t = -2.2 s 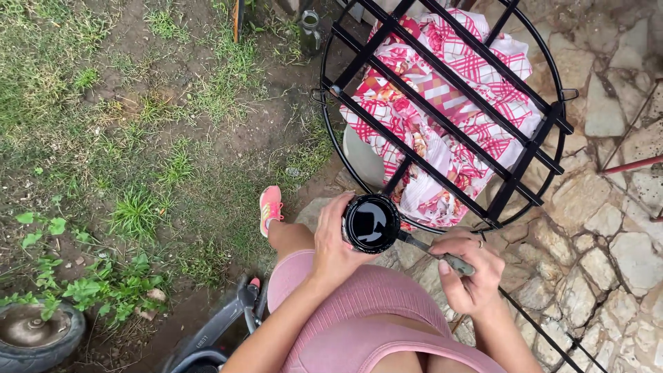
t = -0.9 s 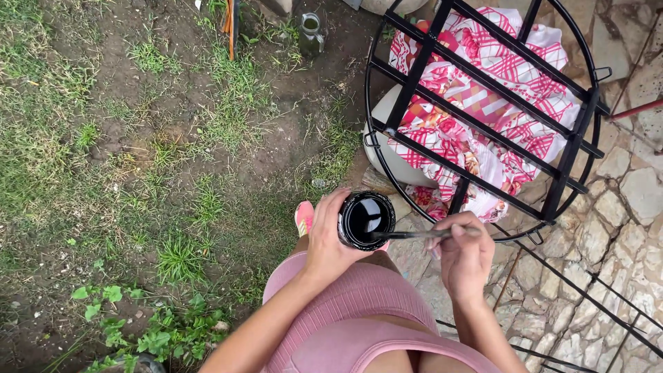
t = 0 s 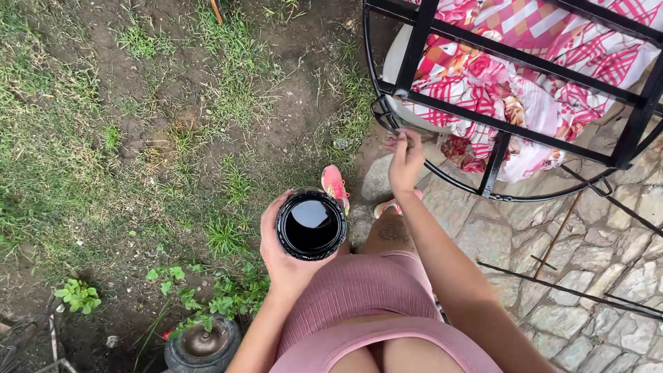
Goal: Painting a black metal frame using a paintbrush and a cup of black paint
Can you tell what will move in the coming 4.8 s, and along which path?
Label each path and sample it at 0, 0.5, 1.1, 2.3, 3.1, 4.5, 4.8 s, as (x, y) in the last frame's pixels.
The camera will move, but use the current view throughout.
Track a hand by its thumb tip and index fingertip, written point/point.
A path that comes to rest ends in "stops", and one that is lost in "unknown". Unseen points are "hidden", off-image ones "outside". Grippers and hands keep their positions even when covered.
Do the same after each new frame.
cup of black paint: (311, 224) (305, 211) (304, 206) (298, 204) (290, 204) (310, 203) (321, 204)
paintbrush: (398, 131) (398, 130) (389, 122) (395, 96) (377, 79) (398, 107) (423, 125)
left hand: (338, 243)/(285, 200) (333, 231)/(280, 187) (332, 227)/(278, 181) (325, 225)/(270, 179) (318, 227)/(262, 180) (336, 228)/(283, 177) (346, 230)/(298, 175)
right hand: (406, 134)/(399, 132) (414, 134)/(407, 133) (397, 123)/(392, 126) (399, 92)/(392, 94) (382, 55)/(385, 67) (418, 100)/(409, 105) (443, 119)/(436, 125)

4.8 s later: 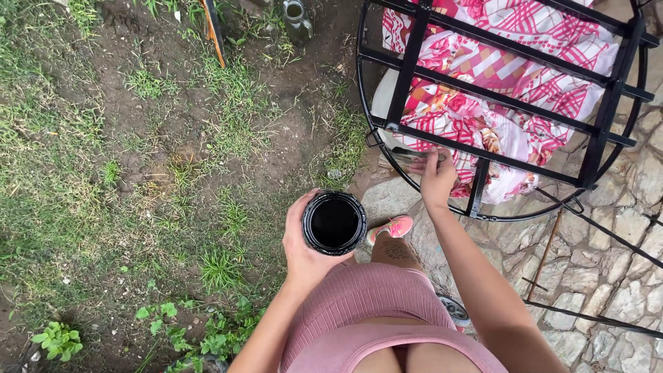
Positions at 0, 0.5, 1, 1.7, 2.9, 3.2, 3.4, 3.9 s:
cup of black paint: (334, 223) (396, 232) (505, 250) (621, 272) outside outside outside outside
paintbrush: (416, 154) (494, 197) (499, 239) outside outside outside outside outside
left hand: (356, 247)/(313, 197) (405, 260)/(382, 205) (457, 258)/(439, 223) (620, 304)/(617, 244) outside outside outside outside
right hand: (434, 149)/(428, 154) (524, 212)/(512, 201) (512, 290)/(497, 260) outside outside outside outside outside

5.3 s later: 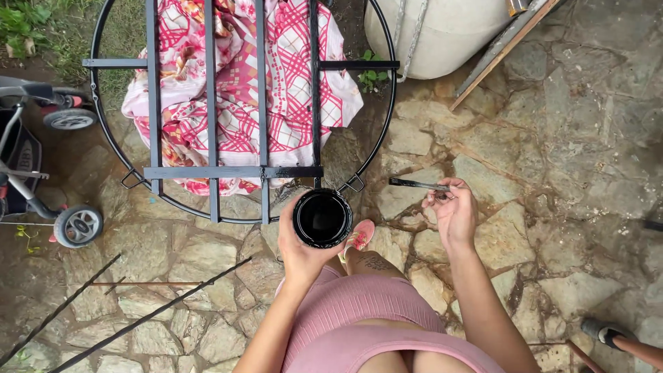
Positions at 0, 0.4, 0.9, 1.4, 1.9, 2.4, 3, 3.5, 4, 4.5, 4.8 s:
cup of black paint: (322, 218) (270, 218) (242, 212) (236, 202) (235, 194) (236, 193) (243, 199) (251, 209) (329, 231) (431, 204) (444, 168)
paintbrush: (420, 184) (373, 177) (358, 180) (354, 182) (365, 179) (364, 184) (359, 183) (362, 178) (385, 169) (573, 181) (514, 165)
left hand: (347, 236)/(301, 196) (290, 239)/(247, 197) (264, 230)/(220, 191) (258, 221)/(215, 182) (255, 213)/(215, 172) (256, 214)/(217, 170) (260, 221)/(223, 175) (271, 230)/(228, 188) (356, 242)/(305, 212) (449, 222)/(408, 183) (457, 183)/(418, 145)
right hand: (452, 187)/(442, 184) (380, 180)/(378, 177) (359, 187)/(360, 180) (356, 189)/(357, 183) (370, 182)/(371, 180) (369, 187)/(370, 185) (364, 179)/(364, 181) (365, 174)/(366, 176) (389, 173)/(388, 167) (616, 189)/(600, 178) (535, 168)/(522, 163)

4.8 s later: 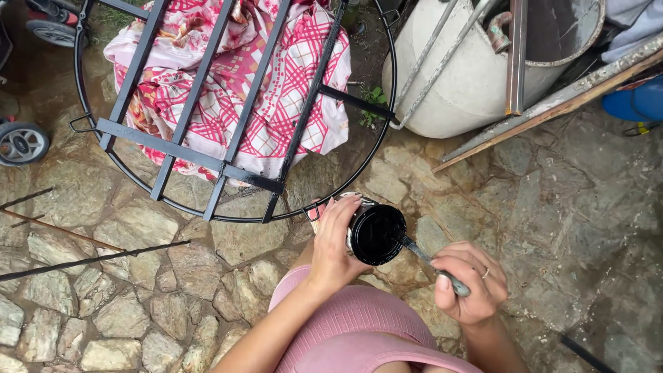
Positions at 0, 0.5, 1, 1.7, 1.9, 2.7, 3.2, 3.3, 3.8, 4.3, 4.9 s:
cup of black paint: (376, 234) (342, 162) (329, 132) (396, 67) (395, 68) (367, 75) (361, 72) (361, 72) (362, 73) stops
paintbrush: (430, 261) (394, 135) (376, 110) (476, 0) outside outside outside outside outside outside outside
left hand: (384, 253)/(358, 203) (358, 181)/(313, 134) (353, 147)/(296, 119) (418, 80)/(370, 51) (420, 78)/(369, 54) (387, 74)/(337, 75) (385, 70)/(331, 73) (385, 70)/(331, 72) (385, 70)/(333, 73) stops
right hand: (444, 273)/(439, 262) (423, 105)/(411, 125) (387, 105)/(379, 110) outside outside outside outside outside outside outside outside

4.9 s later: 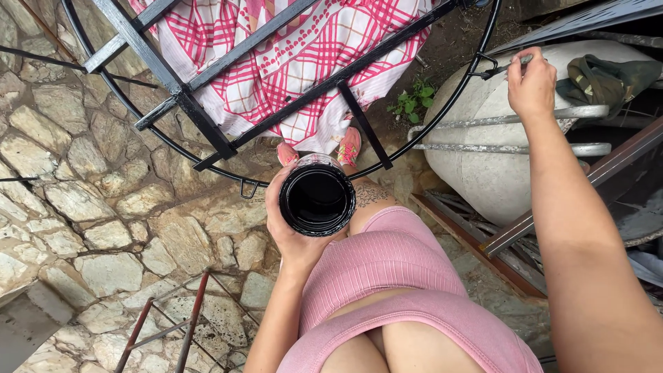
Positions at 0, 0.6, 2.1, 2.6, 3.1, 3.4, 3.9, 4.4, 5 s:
cup of black paint: (317, 198) (310, 198) (310, 202) (303, 200) (291, 207) (273, 216) (268, 230) (260, 236) (260, 229)
paintbrush: (504, 67) (495, 52) (493, 59) (509, 51) (500, 30) (463, 93) (455, 55) (452, 34) (447, 26)
left hand: (346, 211)/(286, 173) (338, 213)/(278, 175) (339, 217)/(276, 178) (333, 214)/(270, 179) (323, 219)/(257, 187) (312, 226)/(237, 199) (304, 239)/(235, 217) (297, 240)/(228, 222) (299, 234)/(227, 213)
right hand: (516, 57)/(516, 58) (503, 49)/(502, 47) (512, 36)/(506, 58) (521, 41)/(521, 43) (524, 15)/(519, 29) (490, 75)/(482, 92) (448, 60)/(453, 49) (440, 54)/(445, 40) (435, 45)/(443, 31)

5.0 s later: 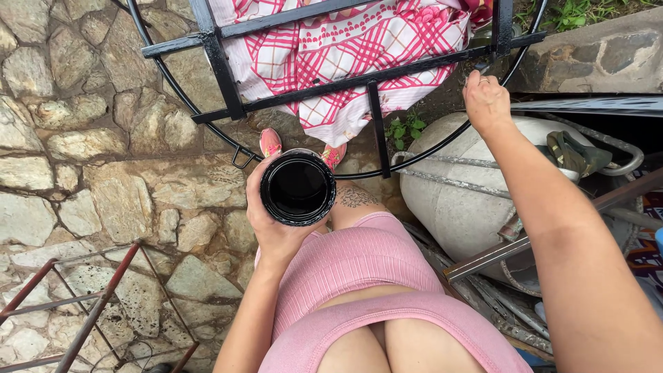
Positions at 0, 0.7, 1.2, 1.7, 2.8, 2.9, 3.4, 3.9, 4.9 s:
cup of black paint: (297, 188) (296, 183) (294, 183) (290, 185) (295, 181) (295, 181) (298, 186) (297, 189) (200, 211)
paintbrush: (482, 66) (485, 60) (481, 30) (472, 33) (470, 27) (471, 24) (481, 20) (461, 55) (418, 127)
left hand: (332, 204)/(270, 161) (327, 198)/(265, 156) (324, 199)/(263, 156) (323, 200)/(259, 158) (328, 195)/(266, 154) (329, 197)/(265, 154) (331, 201)/(269, 159) (331, 202)/(265, 162) (245, 220)/(159, 200)
right hand: (466, 78)/(477, 69) (465, 65)/(475, 60) (459, 45)/(472, 33) (468, 58)/(469, 48) (460, 53)/(461, 47) (462, 50)/(462, 39) (466, 41)/(470, 27) (459, 71)/(463, 65) (431, 126)/(425, 122)

